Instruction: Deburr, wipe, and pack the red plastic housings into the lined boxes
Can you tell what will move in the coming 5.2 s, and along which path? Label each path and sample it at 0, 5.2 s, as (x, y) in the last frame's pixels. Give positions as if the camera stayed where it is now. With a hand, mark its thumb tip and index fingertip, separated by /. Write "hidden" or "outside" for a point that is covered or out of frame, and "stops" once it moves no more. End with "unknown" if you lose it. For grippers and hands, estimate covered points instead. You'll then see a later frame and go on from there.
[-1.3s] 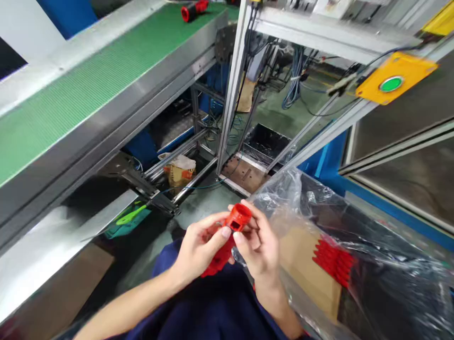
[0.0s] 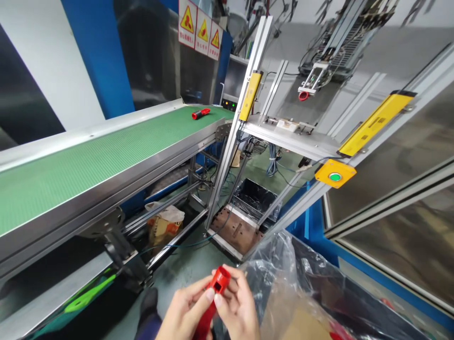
red plastic housing with black grip: (211, 304) (53, 243)
left hand: (217, 288)/(223, 278) (3, 295)/(58, 256)
right hand: (219, 296)/(221, 271) (61, 234)/(58, 231)

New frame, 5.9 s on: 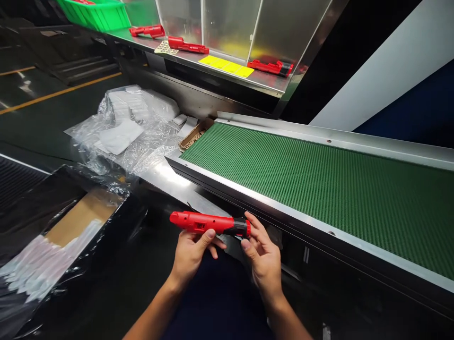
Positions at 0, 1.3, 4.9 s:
red plastic housing with black grip: (211, 224) (96, 169) (89, 153)
left hand: (218, 230)/(222, 232) (96, 167)/(109, 174) (86, 153)/(103, 163)
right hand: (240, 242)/(240, 229) (120, 170)/(125, 173) (108, 157)/(110, 159)

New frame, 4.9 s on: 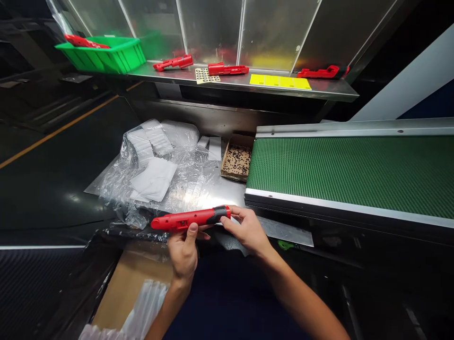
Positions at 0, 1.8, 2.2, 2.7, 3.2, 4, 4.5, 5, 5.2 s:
red plastic housing with black grip: (192, 219) (184, 225) (184, 223) (180, 227) (179, 225) (179, 219) (204, 241) (220, 250) (220, 252)
left hand: (197, 222)/(201, 224) (188, 228)/(196, 228) (189, 230)/(194, 227) unknown
right hand: (221, 218)/(215, 218) (214, 221)/(207, 219) (212, 223)/(206, 218) (210, 221)/(206, 218) (212, 223)/(206, 219) (224, 215)/(223, 210) (227, 223)/(222, 207) (225, 225)/(222, 207) (229, 218)/(223, 207)

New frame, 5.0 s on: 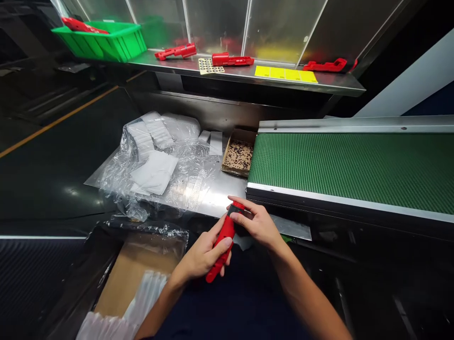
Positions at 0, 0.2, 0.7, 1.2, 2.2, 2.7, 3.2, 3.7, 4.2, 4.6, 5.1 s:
red plastic housing with black grip: (223, 242) (223, 243) (220, 244) (221, 242) (198, 229) (173, 254) (180, 244) (188, 215) (219, 233) (229, 216) (226, 206)
white sponge pad: hidden hidden hidden hidden hidden (242, 182) (236, 192) (223, 229) (232, 202) (240, 190) (231, 181)
left hand: (232, 240)/(229, 214) (231, 238)/(227, 213) (226, 236)/(231, 214) (225, 233)/(232, 217) (203, 227)/(211, 214) (179, 248)/(184, 242) (181, 233)/(191, 212) (189, 212)/(187, 203) (222, 245)/(229, 227) (220, 213)/(242, 216) (223, 207)/(225, 198)
right hand: (229, 217)/(225, 200) (233, 210)/(226, 200) (231, 211)/(224, 200) (226, 207)/(222, 202) (274, 209)/(277, 207) unknown

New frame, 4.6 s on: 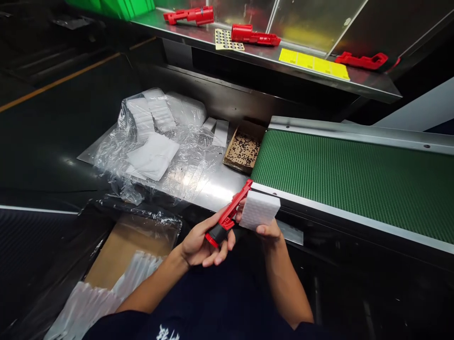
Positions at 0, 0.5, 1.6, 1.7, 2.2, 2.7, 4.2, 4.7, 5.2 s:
red plastic housing with black grip: (228, 216) (226, 205) (233, 214) (232, 214) (232, 214) (231, 217) (228, 216) (227, 214) (227, 222)
white sponge pad: (259, 212) (252, 202) (266, 214) (259, 221) (265, 222) (304, 199) (291, 200) (295, 204) (274, 205)
left hand: (219, 213)/(242, 218) (222, 207)/(224, 195) (226, 216)/(229, 206) (226, 217)/(229, 207) (224, 213)/(230, 204) (223, 216)/(229, 205) (221, 215)/(228, 205) (230, 235)/(228, 229) (227, 228)/(229, 220)
right hand: (259, 231)/(238, 206) (244, 226)/(237, 211) (244, 229)/(236, 216) (243, 230)/(235, 218) (242, 232)/(235, 222) (267, 210)/(263, 199) (263, 207)/(261, 198) (278, 211)/(283, 199) (253, 213)/(249, 202)

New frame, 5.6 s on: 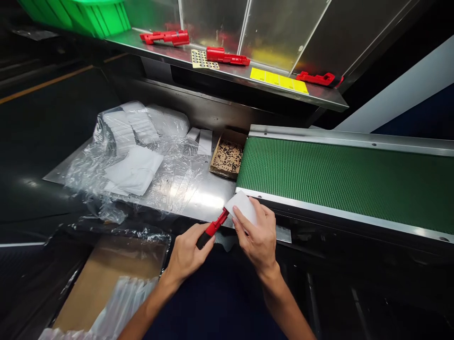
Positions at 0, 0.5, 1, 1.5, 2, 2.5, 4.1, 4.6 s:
red plastic housing with black grip: (214, 228) (203, 224) (177, 218) (174, 221) (171, 218) (161, 223) hidden hidden
white sponge pad: (241, 209) (223, 200) (214, 218) (186, 220) (213, 209) (223, 196) stops
green air blow gun: (266, 243) (266, 243) (266, 243) (266, 243) (266, 243) (266, 243) (273, 318) (272, 318)
left hand: (212, 234)/(214, 226) (204, 236)/(207, 228) (178, 230)/(177, 220) (174, 239)/(171, 223) (173, 229)/(170, 219) (166, 231)/(169, 225) unknown
right hand: (238, 218)/(234, 208) (217, 208)/(214, 200) (214, 224)/(215, 212) (182, 234)/(179, 226) (212, 213)/(212, 205) (235, 234)/(239, 223) (273, 306)/(272, 311) (273, 308)/(269, 309)

